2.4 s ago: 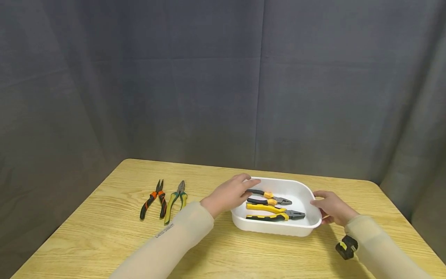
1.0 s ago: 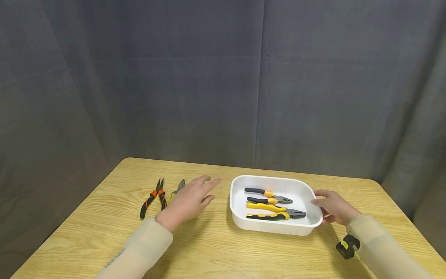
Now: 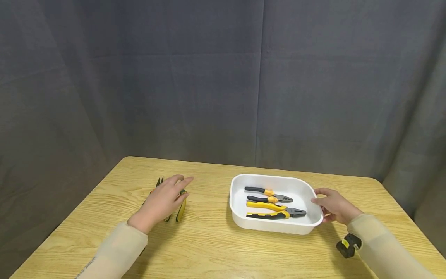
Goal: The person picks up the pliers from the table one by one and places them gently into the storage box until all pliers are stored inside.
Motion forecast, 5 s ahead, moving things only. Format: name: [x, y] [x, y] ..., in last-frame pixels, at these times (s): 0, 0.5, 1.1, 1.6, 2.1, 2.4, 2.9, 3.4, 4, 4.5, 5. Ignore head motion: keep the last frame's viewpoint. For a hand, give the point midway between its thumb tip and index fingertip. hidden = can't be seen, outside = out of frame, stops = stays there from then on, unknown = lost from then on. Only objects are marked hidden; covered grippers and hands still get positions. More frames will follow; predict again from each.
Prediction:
left hand: [194, 184] [185, 186] [174, 191] [171, 195] [171, 197] [169, 197] [170, 198] [168, 194] [164, 192] [167, 186] [166, 184]

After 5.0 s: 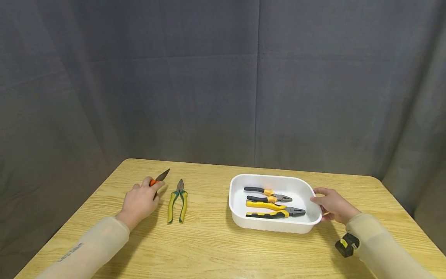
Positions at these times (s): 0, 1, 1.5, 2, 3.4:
black and red-orange needle-nose pliers: [154, 184] [166, 182] [172, 182] [182, 184] [215, 186]
left hand: [166, 185] [177, 185] [182, 186] [190, 188] [218, 192]

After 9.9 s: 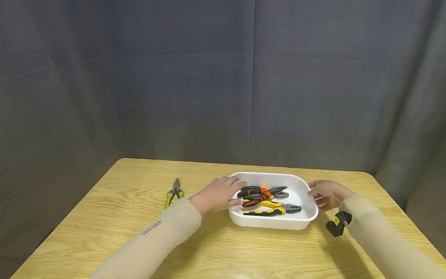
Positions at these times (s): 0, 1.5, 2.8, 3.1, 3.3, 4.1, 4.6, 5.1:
left hand: [244, 190] [225, 191] [205, 196] unknown

